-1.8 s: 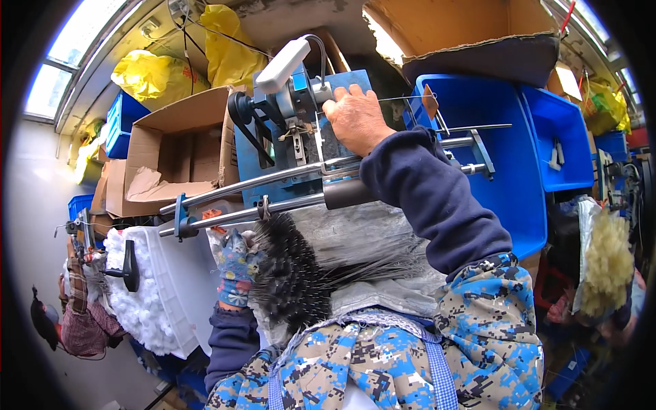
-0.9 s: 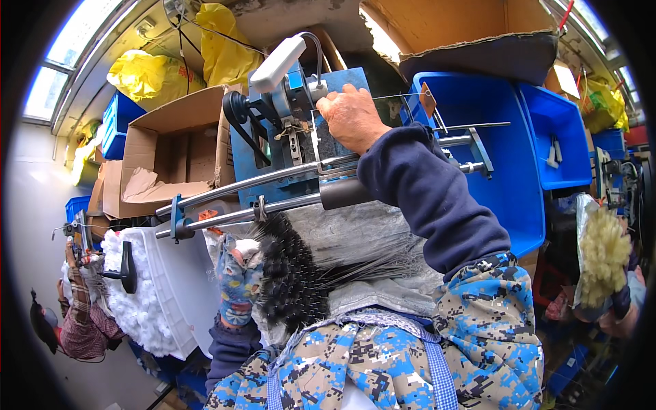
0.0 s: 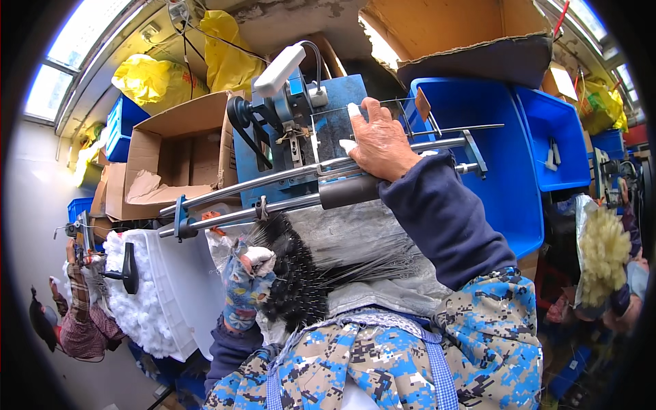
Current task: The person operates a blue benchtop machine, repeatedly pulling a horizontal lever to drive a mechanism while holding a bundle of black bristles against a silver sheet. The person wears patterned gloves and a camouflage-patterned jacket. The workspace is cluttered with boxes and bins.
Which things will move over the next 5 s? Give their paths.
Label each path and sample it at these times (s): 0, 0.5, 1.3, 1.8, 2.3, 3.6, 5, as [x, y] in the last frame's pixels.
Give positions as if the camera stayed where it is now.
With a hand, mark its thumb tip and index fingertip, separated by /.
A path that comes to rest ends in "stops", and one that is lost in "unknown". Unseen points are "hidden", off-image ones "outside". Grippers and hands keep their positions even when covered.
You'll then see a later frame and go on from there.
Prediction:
sliding carriage with dark cylindrical grip: [359, 191] [315, 200] [358, 191] stops
thin wire brush with black bristles: [356, 107] [323, 112] [359, 105] hidden hidden hidden hidden
thin wire brush with black bristles: hidden hidden hidden hidden [433, 128] [369, 105] [369, 105]
right hand: [349, 146]/[356, 114] [306, 155]/[318, 119] [370, 111]/[372, 98] [373, 248]/[365, 242] [418, 147]/[389, 136] [335, 118]/[333, 116] [335, 120]/[332, 119]

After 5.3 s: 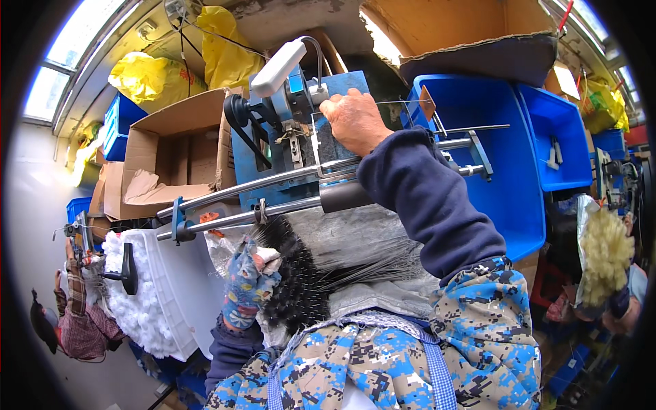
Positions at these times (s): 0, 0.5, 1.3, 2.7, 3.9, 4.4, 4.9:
sliding carriage with dark cylindrical grip: [359, 194] [359, 194] [302, 203] [362, 192] stops
thin wire brush with black bristles: [370, 102] [364, 103] [315, 112] hidden hidden hidden hidden
thin wire brush with black bristles: hidden hidden hidden [277, 275] [385, 107] [379, 105] [364, 103]
left hand: [276, 263]/[274, 255] [270, 264]/[269, 257] [264, 268]/[263, 262] [287, 274]/[280, 261] [263, 262]/[264, 253] [264, 264]/[263, 255] [264, 270]/[265, 257]
right hand: [333, 117]/[328, 116] [339, 119]/[340, 110] [295, 156]/[307, 118] [283, 283]/[272, 275] [339, 119]/[337, 117] [338, 118]/[334, 115] [342, 116]/[339, 110]

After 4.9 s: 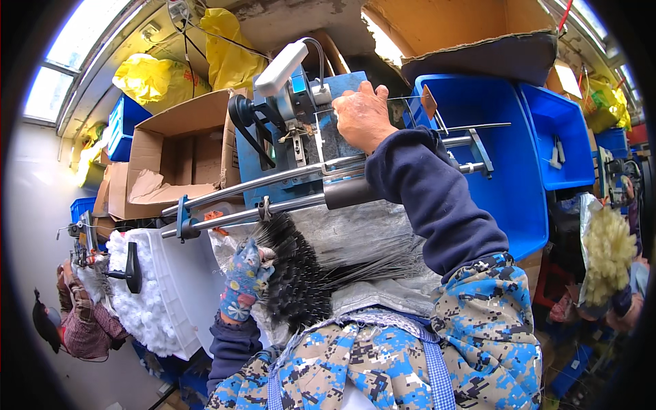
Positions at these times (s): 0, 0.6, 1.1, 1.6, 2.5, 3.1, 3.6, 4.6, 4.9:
sliding carriage with dark cylindrical grip: [363, 191] [361, 190] [306, 200] [364, 189] stops
thin wire brush with black bristles: [364, 102] [360, 103] [317, 111] [361, 104] hidden hidden hidden hidden hidden
thin wire brush with black bristles: hidden hidden hidden hidden [295, 250] [368, 122] [377, 103] [374, 103] [369, 102]
left hand: [268, 268]/[268, 255] [267, 268]/[269, 256] [268, 271]/[267, 257] [271, 264]/[274, 253] [282, 260]/[277, 251] [266, 261]/[269, 250] [269, 258]/[269, 249] [273, 259]/[274, 252] [274, 260]/[275, 252]
right hand: [343, 116]/[340, 110] [351, 145]/[358, 112] [296, 156]/[308, 118] [362, 125]/[371, 106] [313, 257]/[304, 246] [357, 126]/[357, 125] [335, 118]/[334, 116] [332, 117]/[331, 116] [329, 116]/[327, 117]

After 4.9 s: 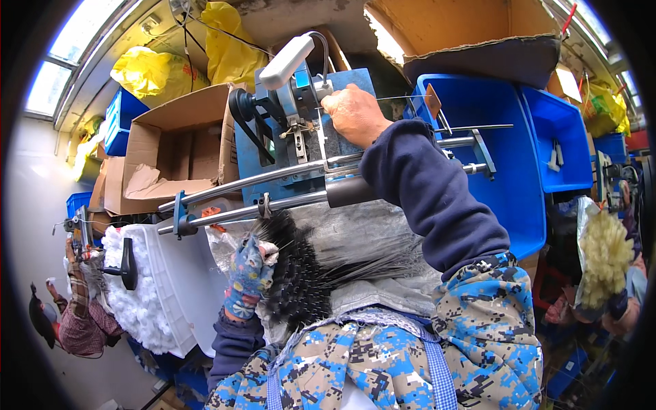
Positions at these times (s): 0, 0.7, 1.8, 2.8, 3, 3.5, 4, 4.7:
sliding carriage with dark cylindrical grip: [365, 189] [365, 189] [365, 189] [322, 196] [360, 189] [366, 188] stops
thin wire brush with black bristles: [373, 99] [376, 100] [368, 100] [332, 107] [362, 102] hidden hidden hidden
thin wire brush with black bristles: hidden hidden hidden hidden hidden [225, 229] [397, 128] [390, 109]
left hand: [273, 257]/[273, 250] [271, 256]/[272, 250] [271, 256]/[272, 250] [264, 261]/[264, 254] [261, 257]/[260, 251] [244, 257]/[240, 252] [257, 267]/[255, 254] [260, 267]/[263, 257]
right hand: [333, 112]/[330, 113] [336, 113]/[335, 111] [342, 115]/[341, 107] [315, 152]/[325, 115] [357, 135]/[361, 114] [390, 189]/[383, 181] [380, 135]/[364, 128] [346, 115]/[344, 112]

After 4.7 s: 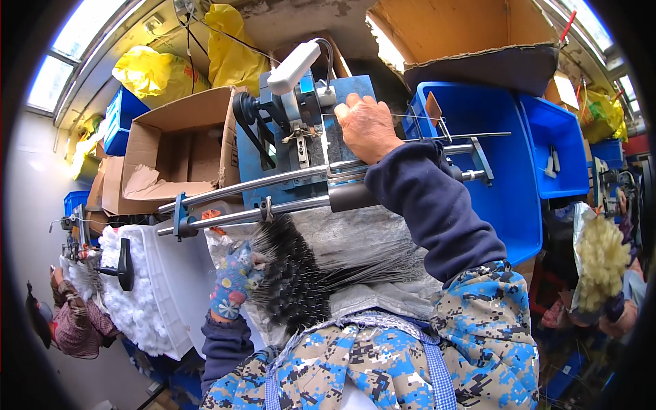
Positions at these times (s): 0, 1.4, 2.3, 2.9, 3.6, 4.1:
sliding carriage with dark cylindrical grip: [368, 194] [308, 203] [368, 193] [368, 193] [368, 193] [360, 195]
thin wire brush with black bristles: [392, 116] [323, 115] hidden hidden hidden hidden
left hand: [260, 271]/[263, 261] [266, 267]/[267, 259] [263, 264]/[263, 258] [270, 262]/[269, 258] stops
right hand: [348, 121]/[346, 118] [302, 160]/[316, 122] [421, 227]/[414, 221] [425, 186]/[425, 184] [415, 188]/[411, 179] [421, 185]/[414, 184]

